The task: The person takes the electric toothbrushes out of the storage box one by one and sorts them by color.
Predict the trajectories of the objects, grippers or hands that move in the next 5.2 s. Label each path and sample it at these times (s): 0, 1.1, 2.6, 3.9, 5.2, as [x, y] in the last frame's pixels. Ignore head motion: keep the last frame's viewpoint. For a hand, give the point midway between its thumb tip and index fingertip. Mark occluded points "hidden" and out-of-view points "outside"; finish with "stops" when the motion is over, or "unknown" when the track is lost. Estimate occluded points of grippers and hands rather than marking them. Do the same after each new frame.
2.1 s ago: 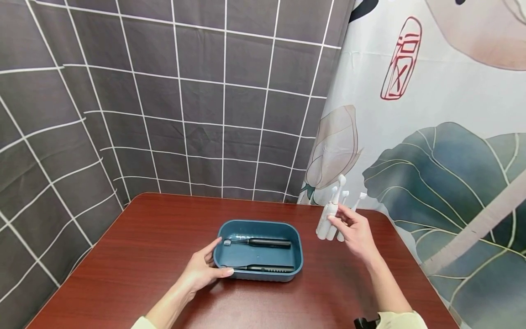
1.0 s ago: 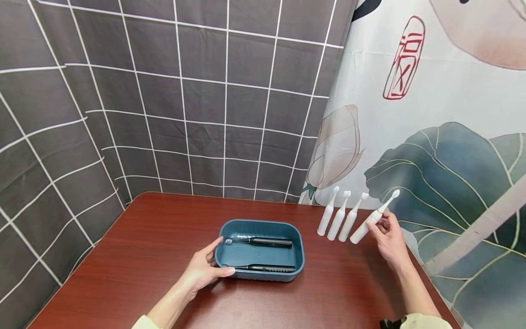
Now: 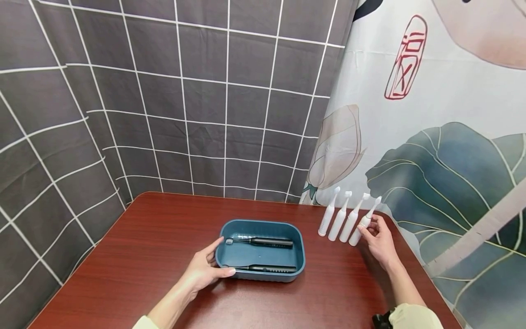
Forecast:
black electric toothbrush: [261, 241] [261, 241] [259, 241] [257, 229] [322, 223]
right hand: [367, 222] [375, 220] [256, 243] [257, 232] [322, 221]

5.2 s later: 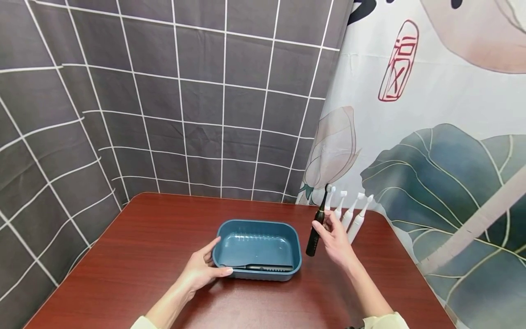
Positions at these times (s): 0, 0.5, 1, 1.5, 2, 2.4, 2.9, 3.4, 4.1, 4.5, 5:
black electric toothbrush: [318, 222] [327, 234] [327, 248] stops
right hand: [318, 220] [327, 233] [327, 248] [327, 249] [326, 250] [327, 248] [336, 261] [289, 253] [256, 250] [256, 259] [256, 265]

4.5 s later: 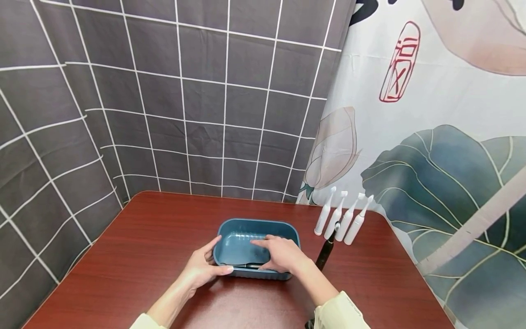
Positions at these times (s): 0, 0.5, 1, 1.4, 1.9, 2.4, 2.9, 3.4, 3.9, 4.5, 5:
black electric toothbrush: [257, 266] [256, 262] [257, 262] [254, 253] [255, 248] [256, 243] [261, 235] [278, 230] [303, 238] [348, 248] [352, 252]
right hand: [256, 258] [257, 264] [257, 265] [255, 257] [256, 251] [257, 246] [260, 238] [276, 233] [302, 242] [348, 250] [352, 253]

